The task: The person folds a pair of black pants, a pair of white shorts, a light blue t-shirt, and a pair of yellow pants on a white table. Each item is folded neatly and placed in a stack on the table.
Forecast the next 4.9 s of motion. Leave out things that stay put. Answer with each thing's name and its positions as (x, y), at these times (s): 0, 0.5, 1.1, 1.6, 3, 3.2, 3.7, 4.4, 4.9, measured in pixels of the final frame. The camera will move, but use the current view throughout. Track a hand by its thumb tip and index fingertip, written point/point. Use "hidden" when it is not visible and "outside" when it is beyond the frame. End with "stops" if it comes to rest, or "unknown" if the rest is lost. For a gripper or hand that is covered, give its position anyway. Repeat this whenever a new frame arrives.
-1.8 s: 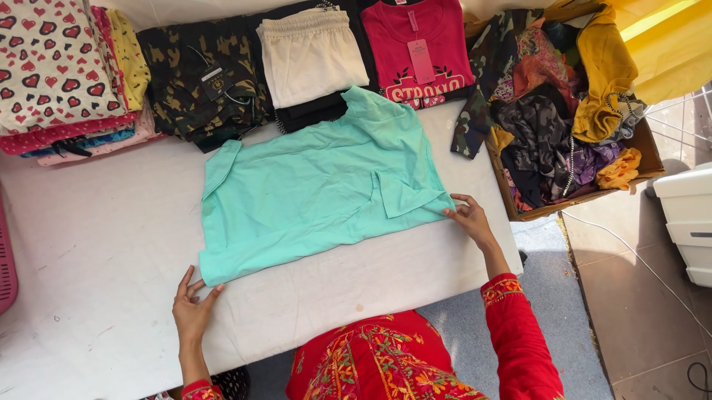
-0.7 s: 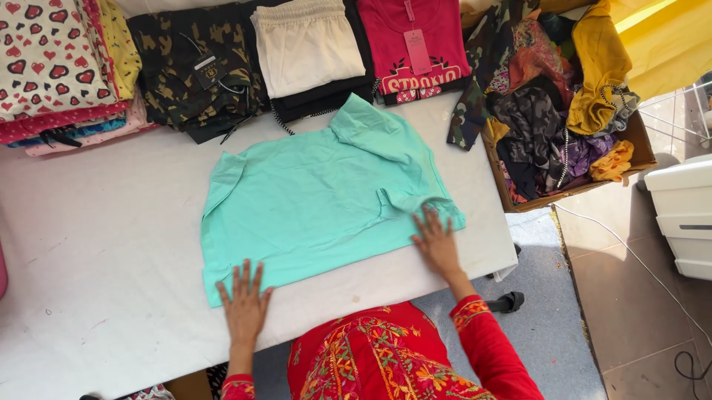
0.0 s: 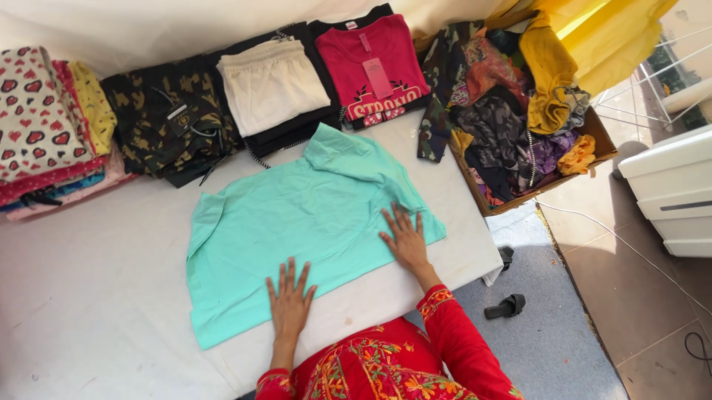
left hand: (316, 286)/(307, 262) (315, 278)/(300, 254) (229, 262)/(203, 252) (200, 199)/(197, 190) (182, 241)/(172, 242) (198, 230)/(172, 226) (236, 243)/(210, 226) (253, 278)/(231, 258) (210, 320)/(177, 324)
right hand: (378, 237)/(380, 212) (338, 257)/(341, 228) (396, 171)/(401, 157) (358, 141)/(359, 127) (413, 146)/(417, 142) (401, 144)/(420, 124) (416, 170)/(418, 161) (407, 227)/(410, 205) (407, 217)/(429, 194)

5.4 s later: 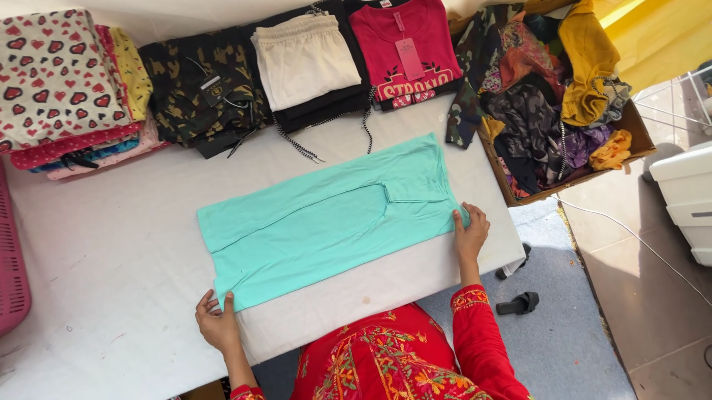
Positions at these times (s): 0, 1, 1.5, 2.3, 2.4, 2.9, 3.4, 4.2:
light blue t-shirt: (332, 222) (334, 221) (330, 220) (368, 203) (374, 200) (380, 196) (388, 198) (391, 200)
left hand: (232, 293)/(212, 292) (238, 301)/(232, 306) (244, 296)/(237, 302) (418, 239)/(421, 227) (427, 233)/(432, 221) (437, 227)/(444, 215) (391, 221)/(374, 199) (366, 194)/(347, 174)
right hand: (455, 210)/(465, 200) (188, 254)/(201, 225) (209, 246)/(204, 220) (404, 171)/(400, 167) (412, 166)/(409, 162) (420, 157)/(416, 154) (428, 148)/(439, 141) (398, 188)/(412, 160)

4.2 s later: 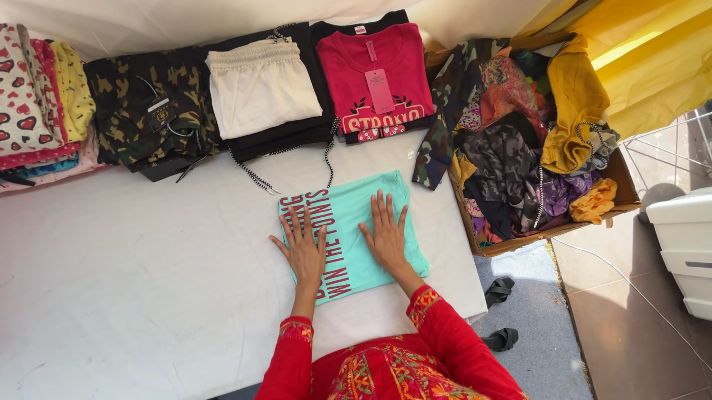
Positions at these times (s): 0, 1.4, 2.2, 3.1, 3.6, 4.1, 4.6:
light blue t-shirt: (350, 237) (319, 265) (311, 263) (317, 264) (323, 242) (175, 171) (269, 233)
left hand: (325, 228)/(305, 207) (260, 256)/(239, 242) (280, 282)/(271, 270) (327, 205)/(325, 197) (332, 147)/(329, 141) outside (269, 357)/(273, 335)
right hand: (360, 224)/(376, 195) (348, 299)/(353, 286) (323, 325)/(333, 302) (357, 326)/(356, 320) (361, 297)/(368, 298) (507, 170)/(516, 174) (398, 264)/(399, 256)

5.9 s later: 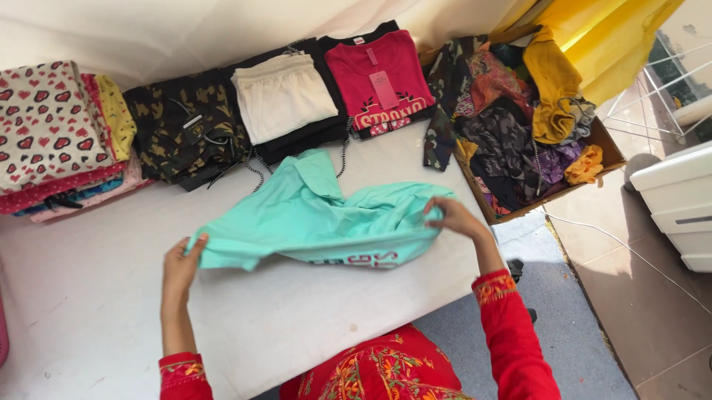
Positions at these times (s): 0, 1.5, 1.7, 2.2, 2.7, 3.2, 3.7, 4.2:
light blue t-shirt: (320, 222) (301, 268) (311, 259) (309, 258) (328, 250) (313, 237) (318, 236) (320, 234)
left hand: (205, 237)/(205, 245) (300, 285)/(283, 262) (261, 292)/(240, 274) (194, 230)/(189, 225) (247, 207)/(248, 199) (178, 180)/(168, 188) (204, 190)/(204, 178) (243, 199)/(221, 192)
right hand: (426, 226)/(426, 214) (329, 294)/(316, 265) (395, 234)/(411, 216) (363, 190)/(383, 167) (401, 157)/(403, 153) (392, 130)/(393, 124) (388, 146)/(396, 133) (399, 122)/(404, 131)

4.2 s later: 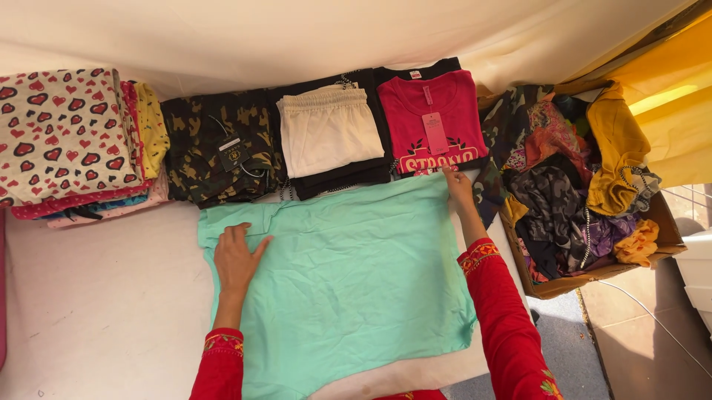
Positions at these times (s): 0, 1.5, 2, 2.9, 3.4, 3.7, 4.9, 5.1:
light blue t-shirt: (343, 283) (341, 309) (342, 309) (337, 315) (337, 315) (330, 307) (349, 293) (343, 286)
left hand: (269, 237)/(247, 226) (208, 257)/(201, 255) (257, 319)/(242, 305) (262, 289)/(241, 264) (222, 314)/(204, 300) outside (211, 347)/(210, 331) (276, 341)/(260, 327)
right hand: (444, 167)/(446, 176) (452, 221)/(462, 216) (455, 248)/(461, 231) (383, 255)/(389, 228) (450, 256)/(473, 236) (458, 334)/(468, 327) (483, 308)/(477, 303) (481, 314)/(476, 309)

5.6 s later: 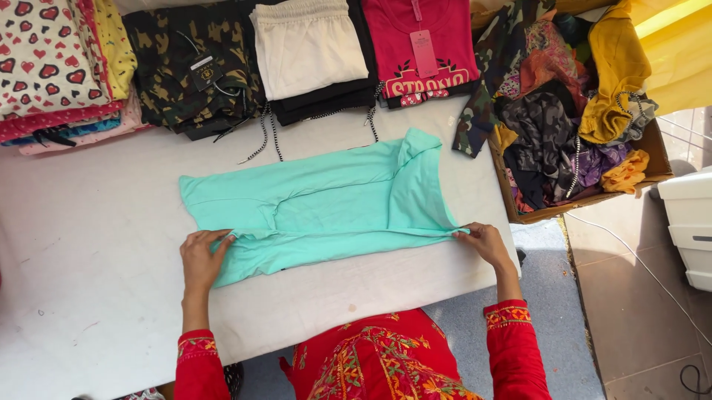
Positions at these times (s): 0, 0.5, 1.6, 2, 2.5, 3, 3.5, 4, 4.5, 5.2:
light blue t-shirt: (323, 211) (325, 211) (312, 209) (309, 211) (308, 211) (298, 211) (256, 217) (234, 213) (233, 221) (236, 219)
left hand: (232, 239)/(229, 233) (421, 258)/(427, 234) (449, 237)/(452, 230) (451, 232)/(450, 222) (456, 239)/(441, 224) (396, 211)/(389, 211) (230, 266)/(232, 265) (214, 246)/(206, 252) (185, 198)/(173, 195) (210, 272)/(192, 269)
right hand: (457, 239)/(456, 235) (459, 234)/(461, 233) (428, 138)/(429, 130) (428, 162)/(424, 158) (416, 159)/(418, 141) (375, 142)/(376, 121) (238, 171)/(241, 170) (174, 178)/(178, 163) (294, 255)/(296, 225) (319, 258)/(311, 242)

